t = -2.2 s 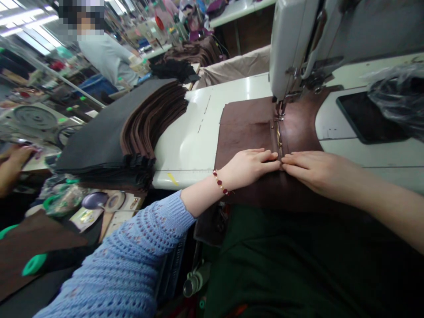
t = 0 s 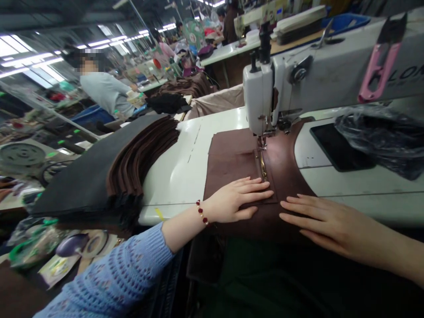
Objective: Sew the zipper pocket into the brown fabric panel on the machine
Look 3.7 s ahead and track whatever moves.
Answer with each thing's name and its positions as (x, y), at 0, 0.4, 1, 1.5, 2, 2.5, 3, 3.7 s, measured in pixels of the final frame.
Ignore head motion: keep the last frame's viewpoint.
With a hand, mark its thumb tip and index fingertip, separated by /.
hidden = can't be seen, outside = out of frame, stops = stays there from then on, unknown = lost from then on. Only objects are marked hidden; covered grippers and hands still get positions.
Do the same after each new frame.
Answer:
brown fabric panel with zipper pocket: (260, 190) (265, 188) (266, 189) (268, 189) (265, 191) (264, 188) (262, 178) (259, 190)
left hand: (256, 210)/(272, 195) (273, 197)/(268, 197) (271, 199)/(265, 160) stops
right hand: (307, 228)/(284, 217) (278, 166)/(272, 163) (277, 169)/(268, 161) (284, 175)/(272, 170) (278, 169)/(265, 157) (276, 163)/(269, 152) (276, 160)/(270, 147) (284, 178)/(271, 166)

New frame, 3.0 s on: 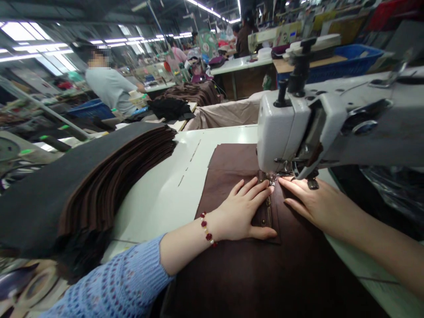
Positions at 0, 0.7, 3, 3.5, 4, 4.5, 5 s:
brown fabric panel with zipper pocket: (269, 224) (264, 245) (269, 195) (270, 195) (269, 191) (269, 220) (266, 216)
left hand: (278, 240)/(275, 191) (267, 246)/(282, 238) (256, 192)/(269, 188) (256, 193)/(269, 187) (257, 196)/(269, 188) (274, 218)/(275, 198) (268, 214)/(275, 198)
right hand: (288, 201)/(280, 182) (298, 231)/(282, 211) (292, 177)/(275, 176) (295, 176)/(281, 181) (301, 181)/(302, 188) (298, 206)/(285, 198) (303, 220)/(287, 210)

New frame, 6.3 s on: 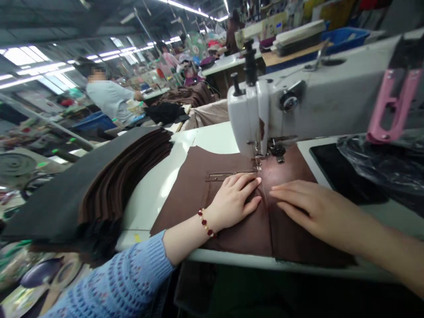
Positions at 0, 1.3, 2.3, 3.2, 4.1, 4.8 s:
brown fabric panel with zipper pocket: (255, 196) (251, 192) (251, 189) (251, 186) stops
left hand: (260, 199)/(262, 181) (259, 196)/(260, 178) (258, 192)/(260, 179) (257, 188)/(260, 178) (255, 198)/(262, 190) (260, 200)/(262, 187)
right hand: (282, 207)/(269, 198) (272, 192)/(261, 174) (271, 186)/(262, 171) (271, 182)/(264, 169) (282, 203)/(265, 193) (273, 210)/(263, 199)

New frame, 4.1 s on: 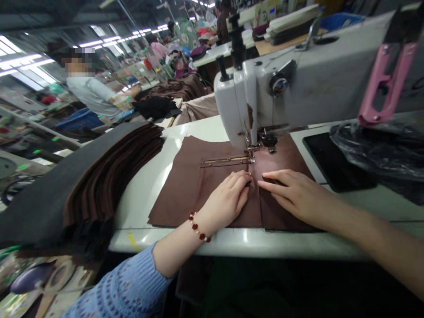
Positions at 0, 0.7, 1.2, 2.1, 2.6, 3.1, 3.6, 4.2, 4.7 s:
brown fabric panel with zipper pocket: (242, 179) (242, 177) (242, 179) (242, 175) (240, 176) (238, 177) (233, 179) (232, 179) (239, 175)
left hand: (249, 190)/(256, 182) (254, 192)/(256, 179) (252, 188)/(255, 178) (254, 188)/(255, 175) (251, 208)/(255, 196) (253, 203)/(255, 185) (255, 219)/(254, 184) (256, 220)/(254, 184) (261, 225)/(254, 193)
right hand: (276, 194)/(259, 185) (267, 201)/(258, 191) (277, 215)/(256, 205) (276, 210)/(254, 201) (290, 231)/(259, 223) (289, 235)/(258, 228) outside/(423, 148) (417, 141)/(412, 148) (321, 195)/(322, 194)

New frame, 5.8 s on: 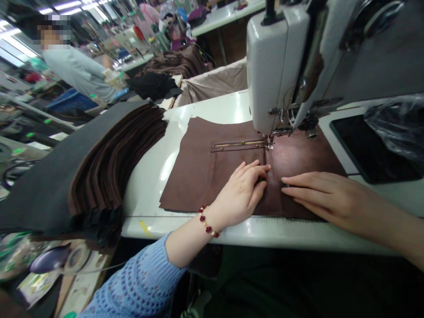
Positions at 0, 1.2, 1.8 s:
left hand: (263, 184)/(269, 178) (277, 206)/(275, 182) (277, 204)/(276, 183)

